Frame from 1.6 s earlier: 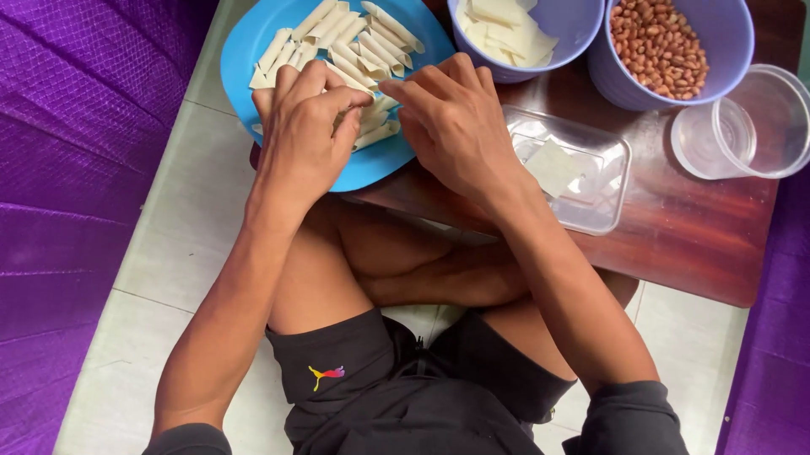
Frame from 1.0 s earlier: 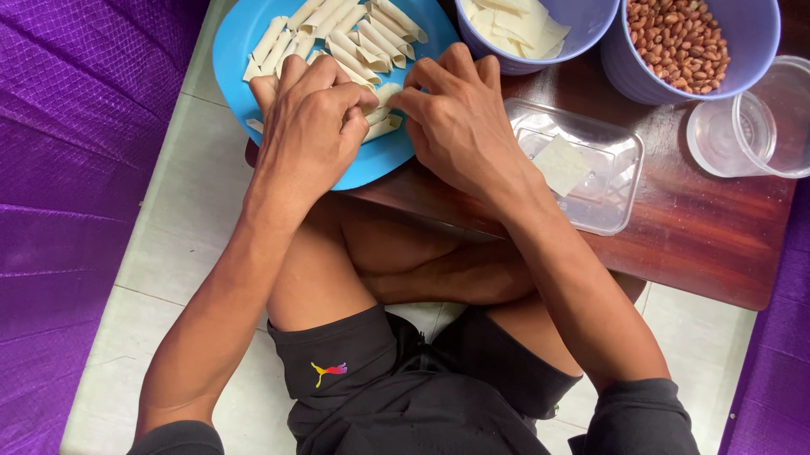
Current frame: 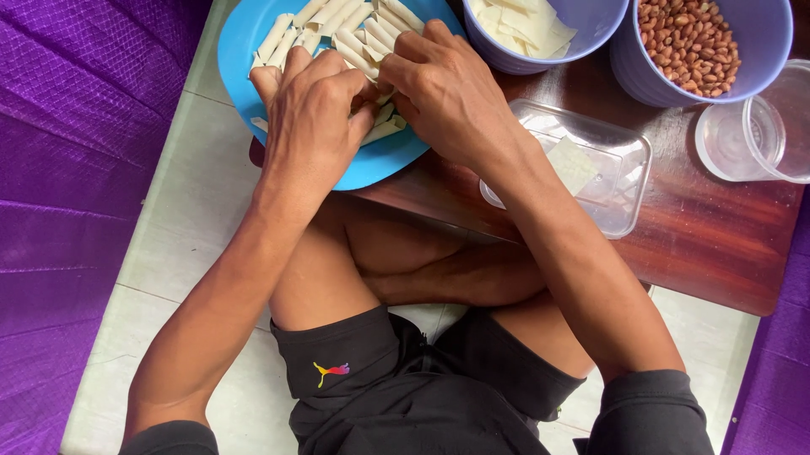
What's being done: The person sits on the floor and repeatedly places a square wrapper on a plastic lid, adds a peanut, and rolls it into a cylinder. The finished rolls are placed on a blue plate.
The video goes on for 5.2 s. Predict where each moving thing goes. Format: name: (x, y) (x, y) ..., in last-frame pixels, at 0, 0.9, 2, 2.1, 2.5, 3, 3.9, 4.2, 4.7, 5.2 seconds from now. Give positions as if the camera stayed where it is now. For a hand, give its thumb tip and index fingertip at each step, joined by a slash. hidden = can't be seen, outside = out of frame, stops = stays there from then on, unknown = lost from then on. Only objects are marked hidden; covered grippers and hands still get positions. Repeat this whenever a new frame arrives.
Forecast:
rolled white wrapper: (381, 97) (380, 96) (389, 118) stops
square white wrapper: (571, 166) (571, 166) (571, 166) (571, 166) (571, 166) (582, 180) (580, 210) (589, 207) (612, 217) (635, 194)
left hand: (371, 104)/(366, 94) (370, 101)/(367, 94) (345, 110)/(344, 100) (357, 124)/(355, 110) (531, 210)/(551, 191) (558, 208)/(571, 168) (563, 210)/(565, 190) (570, 209)/(569, 189) (578, 215)/(580, 192) (588, 197)/(592, 181)
right hand: (403, 93)/(391, 89) (389, 85)/(400, 88) (455, 125)/(434, 107) (500, 145)/(477, 121) (607, 200)/(610, 169) (586, 208)/(604, 170) (587, 210)/(596, 190) (589, 208)/(598, 191) (610, 213)/(611, 199) (615, 204)/(620, 185)

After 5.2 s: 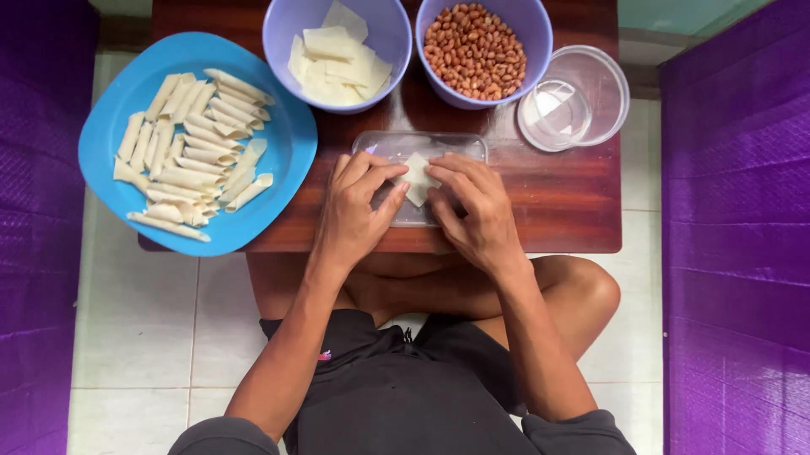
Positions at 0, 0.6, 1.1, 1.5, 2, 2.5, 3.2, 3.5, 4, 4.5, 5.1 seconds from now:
square white wrapper: (416, 178) (440, 168) (440, 168) (417, 174) (418, 181) (417, 180) (415, 179) (415, 178) (416, 180) stops
reddish peanut: hidden hidden hidden (439, 182) (417, 205) (418, 204) hidden hidden hidden hidden hidden
left hand: (410, 185)/(411, 171) (434, 86)/(441, 56) (440, 179)/(450, 158) (411, 222)/(414, 203) (418, 211)/(413, 204) (413, 208)/(413, 207) (413, 206)/(413, 207) (417, 205)/(413, 200) (412, 208)/(414, 202) (414, 207)/(413, 196) (418, 205)/(413, 198)
right hand: (430, 185)/(425, 170) (462, 75)/(449, 57) (454, 80)/(440, 57) (445, 205)/(431, 172) (428, 202)/(417, 191) (425, 204)/(416, 188) (425, 209)/(418, 179) (427, 205)/(431, 163) (425, 205)/(440, 152) (427, 205)/(435, 158) (433, 207)/(432, 176)

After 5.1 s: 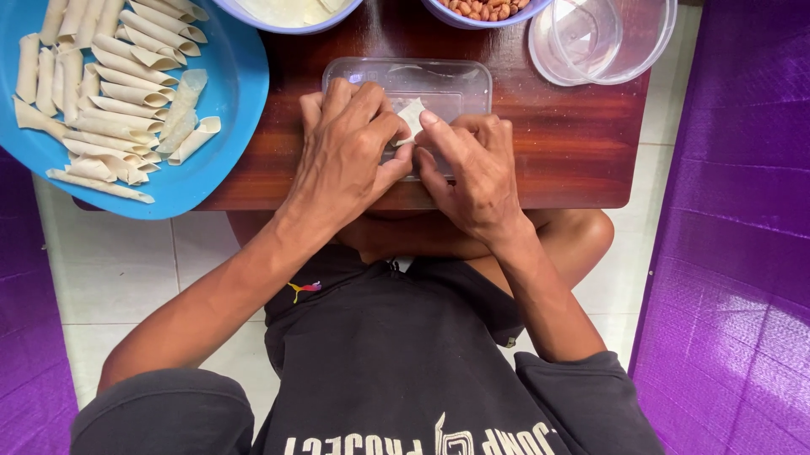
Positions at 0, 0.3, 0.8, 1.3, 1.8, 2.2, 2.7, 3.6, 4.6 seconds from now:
square white wrapper: (409, 123) (413, 132) (417, 82) (407, 114) (406, 115) (407, 116) (412, 110) (418, 109) (454, 104)
left hand: (408, 145)/(401, 137) (414, 152)/(405, 145) (422, 98)/(415, 83) (409, 127)/(402, 124) (403, 134)/(403, 124) (403, 135)/(406, 126) (407, 127)/(404, 121) (411, 115)/(408, 108) (458, 115)/(460, 136)
right hand: (425, 148)/(424, 111) (422, 143)/(422, 107) (426, 89)/(432, 79) (412, 125)/(402, 64) (409, 124)/(406, 57) (410, 123)/(405, 61) (418, 117)/(419, 64) (417, 107)/(427, 47) (494, 115)/(578, 63)

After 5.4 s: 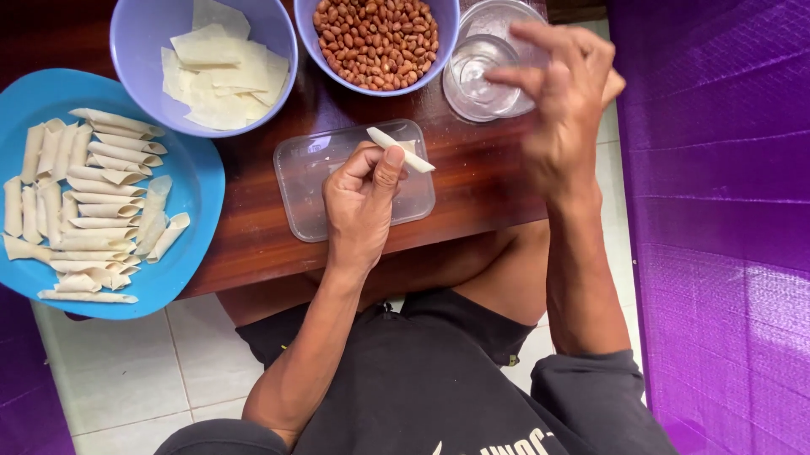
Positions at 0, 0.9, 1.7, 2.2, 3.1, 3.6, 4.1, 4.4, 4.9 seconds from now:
square white wrapper: (400, 149) (349, 182) (347, 200) (334, 215) (275, 260) (54, 257) hidden hidden hidden
left hand: (399, 157)/(407, 173) (351, 192)/(355, 215) (359, 214)/(355, 199) (354, 235)/(340, 221) (295, 294)/(266, 262) (40, 341)/(7, 349) (39, 280)/(12, 279) (47, 271)/(12, 267) (40, 269)/(4, 265)
right hand: (558, 67)/(505, 26) (408, 177)/(396, 132) (395, 215)/(423, 144) (372, 238)/(413, 163) (309, 256)/(316, 158) (95, 244)/outside (111, 230)/(10, 184) (112, 220)/(11, 194) (108, 218)/(5, 194)

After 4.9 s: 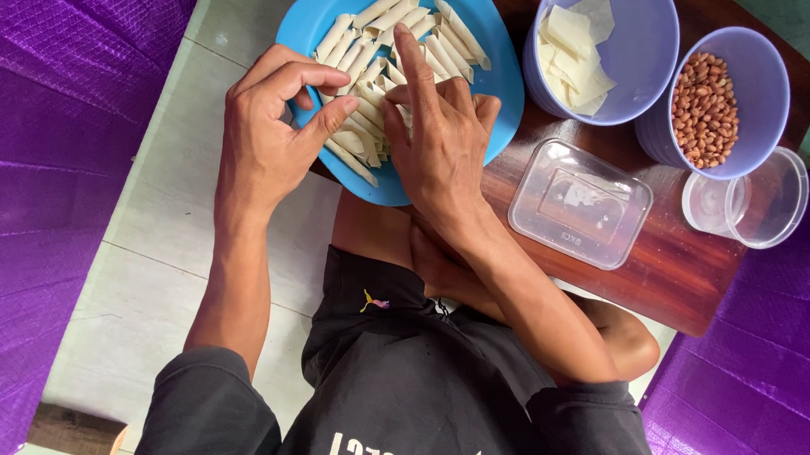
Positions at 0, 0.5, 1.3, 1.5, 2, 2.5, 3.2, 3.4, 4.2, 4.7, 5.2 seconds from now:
square white wrapper: hidden hidden hidden hidden hidden hidden (703, 145) (660, 202) (615, 223) (603, 229) (610, 225)
left hand: (359, 107)/(347, 84) (357, 102)/(345, 79) (612, 163)/(616, 142) (622, 162)/(624, 142) (614, 155)/(622, 138) (569, 35)/(589, 17) (685, 123)/(705, 112) (646, 191)/(671, 172) (588, 225)/(590, 214) (585, 228)/(585, 216) (595, 222)/(589, 217)
right hand: (392, 97)/(401, 33) (398, 97)/(420, 32) (654, 147)/(663, 167) (684, 151)/(661, 155) (635, 144)/(658, 121) (635, 147)/(666, 105) (691, 181)/(756, 141) (643, 215)/(706, 184) (599, 231)/(648, 208) (592, 238)/(647, 210) (595, 239)/(649, 213)

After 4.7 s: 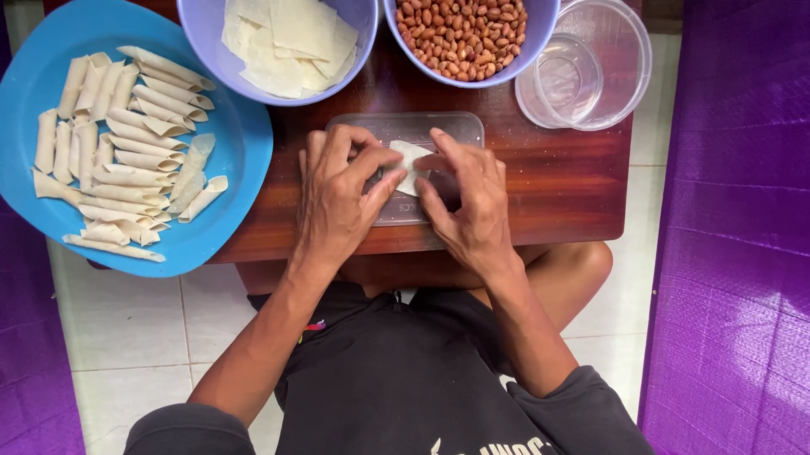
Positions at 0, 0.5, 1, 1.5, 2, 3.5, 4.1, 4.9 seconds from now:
left hand: (404, 172)/(398, 160) (405, 162)/(401, 160) (441, 83)/(445, 59) (416, 10)/(407, 25) outside (473, 27)/(479, 14) (469, 22)/(475, 6) (420, 156)/(418, 148)
right hand: (416, 178)/(433, 127) (420, 177)/(436, 128) (523, 119)/(495, 150) (514, 96)/(486, 113) (488, 94)/(502, 88) (511, 83)/(538, 57) (511, 84)/(539, 57) (431, 159)/(473, 143)

